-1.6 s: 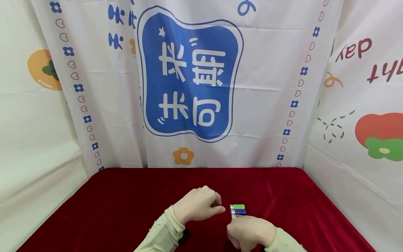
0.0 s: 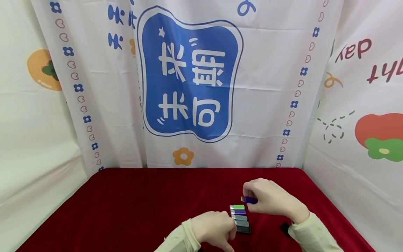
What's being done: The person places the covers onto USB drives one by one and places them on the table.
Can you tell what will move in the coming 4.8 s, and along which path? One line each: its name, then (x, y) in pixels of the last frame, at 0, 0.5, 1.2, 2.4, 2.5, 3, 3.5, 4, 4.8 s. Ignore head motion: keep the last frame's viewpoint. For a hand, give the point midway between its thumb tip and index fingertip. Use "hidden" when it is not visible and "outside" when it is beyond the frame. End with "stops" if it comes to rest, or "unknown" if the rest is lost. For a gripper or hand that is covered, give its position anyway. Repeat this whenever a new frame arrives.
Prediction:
purple USB drive: (249, 200) (250, 195) (250, 196) (250, 195) (250, 195) (250, 193) (247, 192) (244, 192) (240, 192)
left hand: (226, 247) outside outside (223, 213) (223, 208) (224, 194) (227, 192) stops
right hand: (242, 203) (242, 198) (242, 198) (242, 198) (242, 198) (241, 195) (238, 195) (234, 195) (232, 195)

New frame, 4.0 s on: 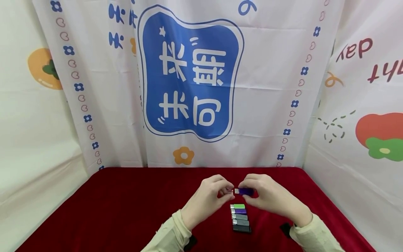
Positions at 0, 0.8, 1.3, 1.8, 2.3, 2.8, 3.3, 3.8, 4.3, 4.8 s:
purple USB drive: (244, 191) (241, 191) (240, 188) (241, 190) (239, 192) (240, 199) (242, 215) (239, 232) (243, 236) (244, 236)
clear USB cap: (230, 191) (231, 191) (232, 188) (232, 190) (231, 192) (232, 199) (235, 217) (234, 235) stops
left hand: (229, 194) (229, 194) (228, 191) (228, 193) (228, 196) (226, 201) (220, 202) (220, 203) (220, 205) (220, 200)
right hand: (235, 194) (232, 194) (235, 190) (234, 193) (232, 195) (233, 201) (237, 216) (235, 232) (236, 231) (235, 199)

